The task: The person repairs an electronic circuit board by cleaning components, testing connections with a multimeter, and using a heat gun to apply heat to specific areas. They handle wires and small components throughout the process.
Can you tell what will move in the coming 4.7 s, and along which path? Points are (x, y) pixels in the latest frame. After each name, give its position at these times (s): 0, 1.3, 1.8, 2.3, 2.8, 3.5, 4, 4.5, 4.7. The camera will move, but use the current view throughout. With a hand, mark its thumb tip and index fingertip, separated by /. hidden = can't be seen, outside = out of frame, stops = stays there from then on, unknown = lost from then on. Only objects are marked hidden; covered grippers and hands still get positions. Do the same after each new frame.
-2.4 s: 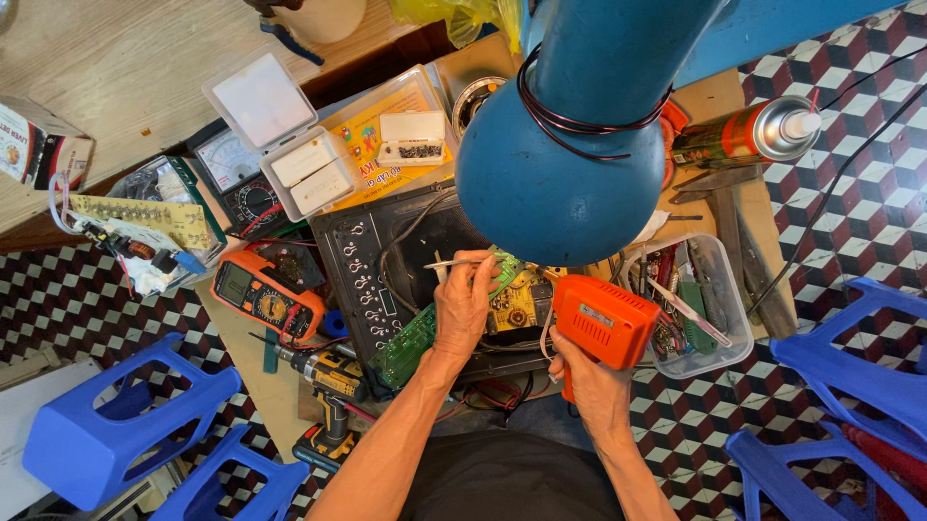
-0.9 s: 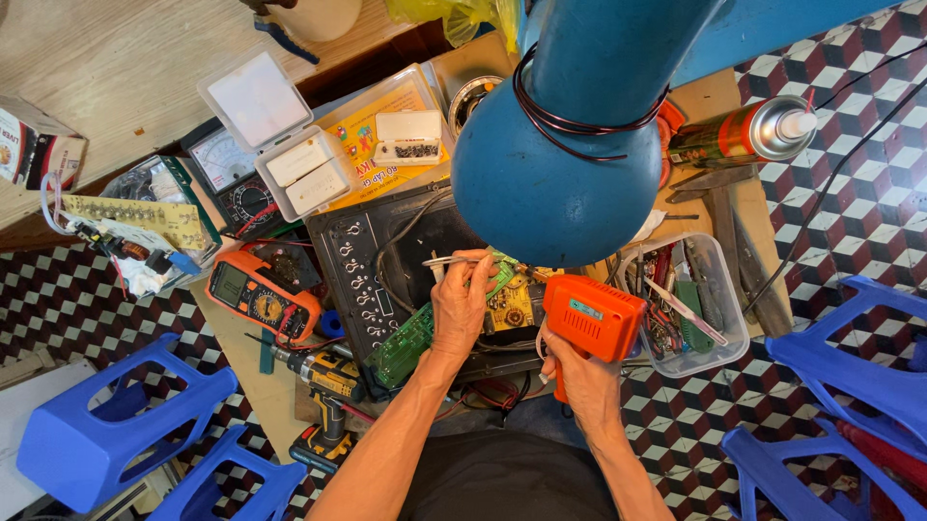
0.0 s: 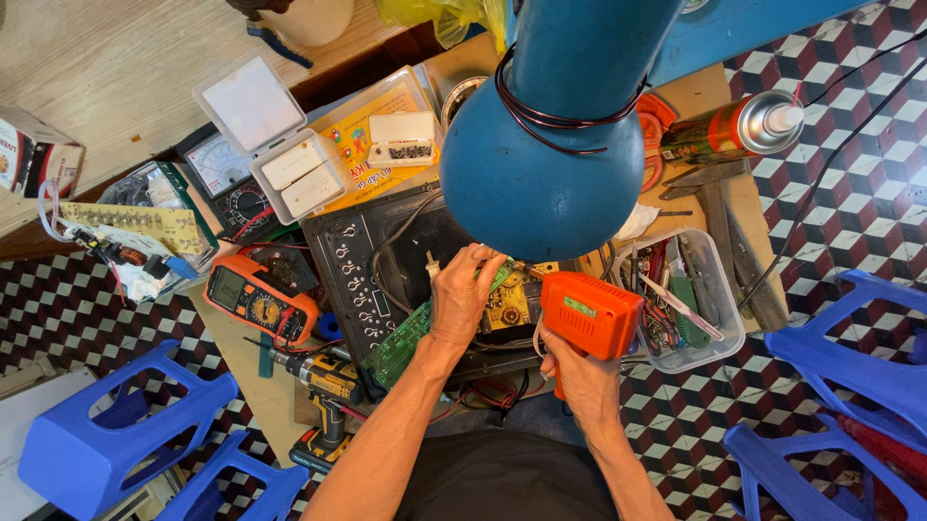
orange soldering gun: (588, 318) (767, 77) (777, 97) (635, 315) (608, 323) (602, 321) (594, 318) stops
metal tweezers: (482, 260) (497, 256) (493, 256) (497, 243) (474, 244) (452, 257) (458, 261) stops
right hand: (546, 331)/(546, 330) (694, 92)/(691, 104) (705, 102)/(709, 106) (585, 320)/(584, 320) (565, 337)/(562, 338) (559, 332)/(556, 334) (552, 331)/(551, 331) stops

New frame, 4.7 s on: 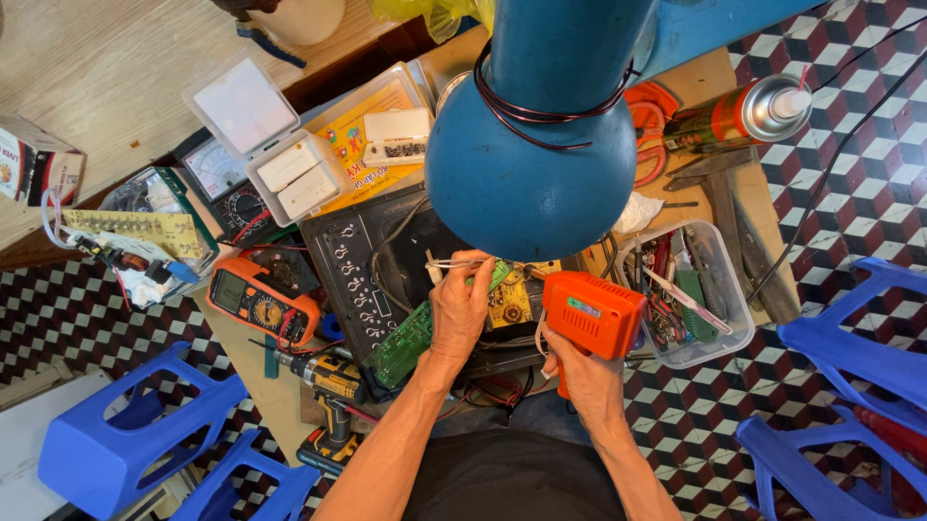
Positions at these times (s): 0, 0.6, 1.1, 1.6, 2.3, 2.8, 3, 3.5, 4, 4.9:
orange soldering gun: (591, 317) (590, 315) (588, 314) (589, 314) (589, 314) (654, 326) (728, 289) (826, 55) (824, 86) outside
long green and brown circuit board: (422, 329) (421, 329) (421, 328) (421, 328) (421, 328) (426, 325) (424, 324) (427, 304) (426, 306) (422, 316)
metal tweezers: (456, 262) (455, 262) (455, 262) (455, 263) (482, 263) (501, 253) (505, 247) (508, 250) (502, 247) (516, 246)
left hand: (489, 264)/(485, 256) (489, 264)/(485, 256) (488, 262)/(484, 254) (489, 263)/(486, 255) (498, 262)/(493, 261) (507, 256)/(506, 248) (506, 256)/(506, 244) (500, 260)/(497, 252) (503, 257)/(497, 252) (510, 254)/(501, 253)
right hand: (548, 330)/(547, 330) (547, 331)/(546, 328) (547, 330)/(545, 328) (548, 329)/(546, 327) (547, 329)/(545, 327) (595, 329)/(593, 328) (653, 285)/(654, 278) (717, 84)/(722, 87) (715, 113)/(708, 124) outside

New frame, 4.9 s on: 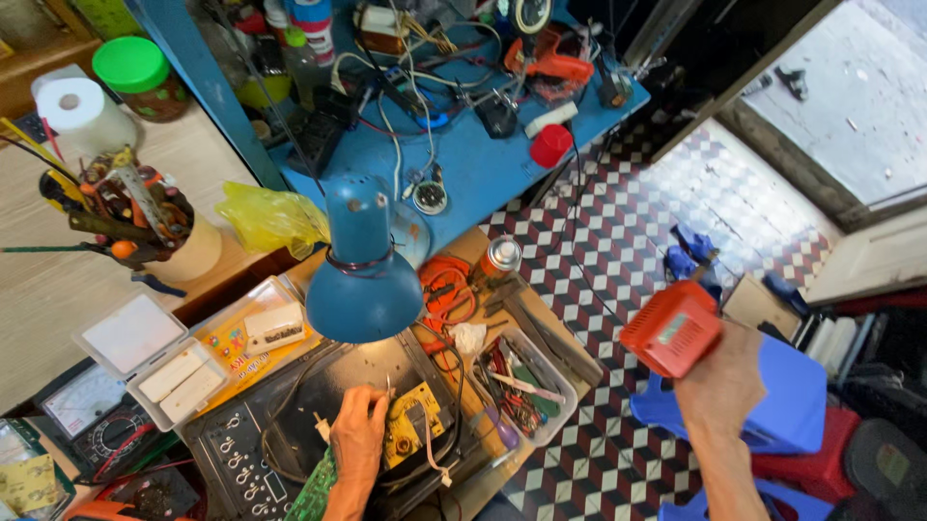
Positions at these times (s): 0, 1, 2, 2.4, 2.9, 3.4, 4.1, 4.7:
orange soldering gun: (674, 330) (494, 180) (464, 179) stops
long green and brown circuit board: (320, 483) (334, 466) (317, 491) (339, 452) (315, 491) (306, 479) (294, 517) outside
metal tweezers: (388, 388) hidden (373, 398) (307, 382) (279, 368) hidden hidden hidden
left hand: (386, 397)/(379, 398) (385, 412)/(380, 394) (375, 402)/(372, 393) (321, 395)/(318, 396) (372, 448)/(342, 413) (365, 450)/(306, 430) (303, 482)/(279, 443) outside/(294, 491)
right hand: (689, 334)/(707, 332) (512, 186)/(505, 155) (514, 469)/(507, 433) (504, 463)/(495, 430) (505, 471)/(495, 440) (501, 484)/(490, 457) (483, 474)/(474, 452) (374, 363)/(372, 355)

